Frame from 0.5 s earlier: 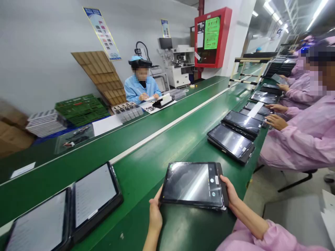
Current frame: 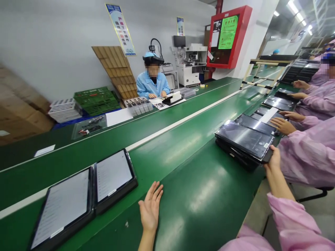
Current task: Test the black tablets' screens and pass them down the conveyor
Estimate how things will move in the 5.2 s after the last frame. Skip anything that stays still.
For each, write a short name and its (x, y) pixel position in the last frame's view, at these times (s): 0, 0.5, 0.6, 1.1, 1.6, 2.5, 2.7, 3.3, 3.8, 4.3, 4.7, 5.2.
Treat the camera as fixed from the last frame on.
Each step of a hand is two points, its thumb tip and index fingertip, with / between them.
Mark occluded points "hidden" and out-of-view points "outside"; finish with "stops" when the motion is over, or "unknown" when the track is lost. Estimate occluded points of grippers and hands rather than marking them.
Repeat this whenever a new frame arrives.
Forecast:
stack of black tablets: (208, 168) (220, 151) stops
black tablet with wrinkled film: (63, 207) (63, 207) (63, 207) (69, 197) (83, 196) (135, 248) stops
black tablet: (114, 176) (114, 176) (114, 176) (114, 176) (130, 166) (193, 202) stops
left hand: (136, 200)/(154, 183) (83, 228)/(92, 216) (70, 234)/(85, 214) (77, 222)/(92, 210) (77, 225)/(94, 208) outside outside outside outside outside outside (128, 239)/(125, 217)

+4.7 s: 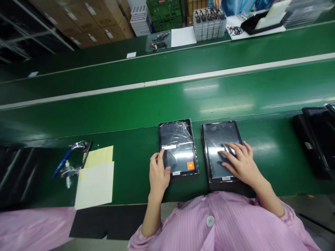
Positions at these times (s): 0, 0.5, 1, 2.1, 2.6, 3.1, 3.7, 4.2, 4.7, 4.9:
left hand: (168, 167)/(162, 149) (174, 141)/(173, 127) (188, 134)/(192, 123) (183, 113)/(186, 113) (190, 116)/(188, 124) (198, 131)/(200, 123) (181, 124)/(186, 116) (178, 133)/(185, 117) (184, 133)/(186, 116) (185, 144)/(188, 119)
right hand: (222, 160)/(218, 151) (230, 134)/(226, 127) (236, 123)/(225, 130) (245, 115)/(232, 117) (246, 115)/(231, 118) (240, 116)/(231, 124) (242, 122)/(227, 126) (230, 141)/(229, 116) (236, 131)/(240, 117) (233, 144)/(241, 123)

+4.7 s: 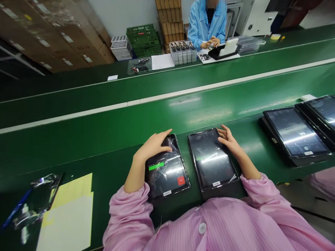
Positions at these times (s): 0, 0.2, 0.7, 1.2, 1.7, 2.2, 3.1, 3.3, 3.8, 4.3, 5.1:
left hand: (172, 146)/(171, 129) (173, 158)/(174, 132) (174, 158)/(173, 131) (174, 164)/(177, 138) (174, 158)/(177, 152) (174, 157)/(178, 148) (170, 142)/(171, 143) (170, 142)/(170, 145) (170, 138)/(170, 140) (170, 138)/(170, 140) (170, 138)/(173, 138)
right hand: (218, 137)/(219, 124) (218, 149)/(221, 129) (218, 149)/(220, 130) (220, 143)/(222, 137) (220, 144)/(222, 141) (221, 144)/(221, 138) stops

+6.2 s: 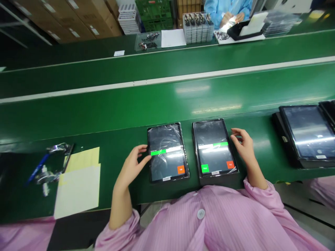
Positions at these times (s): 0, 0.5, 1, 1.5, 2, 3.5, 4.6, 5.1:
black tablet: (214, 148) (214, 148) (214, 148) (214, 148) (214, 148) hidden (165, 150) (166, 157)
left hand: (151, 154)/(148, 146) (171, 163)/(167, 150) (154, 170)/(146, 154) (182, 136)/(181, 130) (184, 135)/(182, 130) (194, 177)/(196, 158) (125, 127)/(147, 120) (124, 129)/(149, 127)
right hand: (231, 135)/(230, 130) (226, 146)/(219, 141) (209, 175)/(206, 168) (224, 128)/(223, 124) (224, 130)/(223, 126) unknown

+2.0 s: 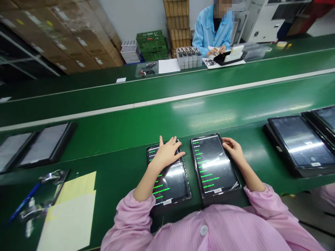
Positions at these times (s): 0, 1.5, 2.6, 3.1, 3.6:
black tablet: (214, 165) hidden (165, 169) (166, 176) (165, 176)
left hand: (184, 151)/(181, 146) (197, 197)/(197, 175) (126, 149)/(147, 140) (125, 151)/(149, 147) (125, 171)/(143, 154)

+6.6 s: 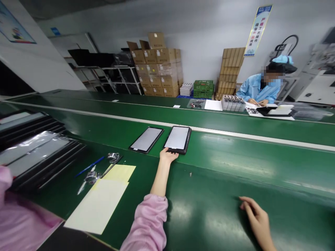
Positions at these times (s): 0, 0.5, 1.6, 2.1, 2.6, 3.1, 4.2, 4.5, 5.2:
black tablet: (177, 139) (182, 138) (230, 178) (232, 176) (234, 175) (234, 175) (247, 234) stops
black tablet: (147, 139) (147, 139) (162, 142) (169, 139) (175, 137) (179, 137) (194, 198) (197, 203) (197, 203)
left hand: (168, 147)/(169, 145) (176, 150)/(177, 149) (153, 145)/(157, 144) (159, 146)/(162, 143) (165, 145)/(167, 142) (176, 144)/(177, 145) outside/(172, 244) outside (185, 234)/(178, 206)
right hand: (244, 202)/(240, 201) (234, 196)/(229, 195) (260, 195)/(247, 188) (261, 196)/(247, 187) (260, 196)/(248, 187) (249, 198)/(245, 193) outside/(263, 241) outside/(228, 238) outside/(241, 238)

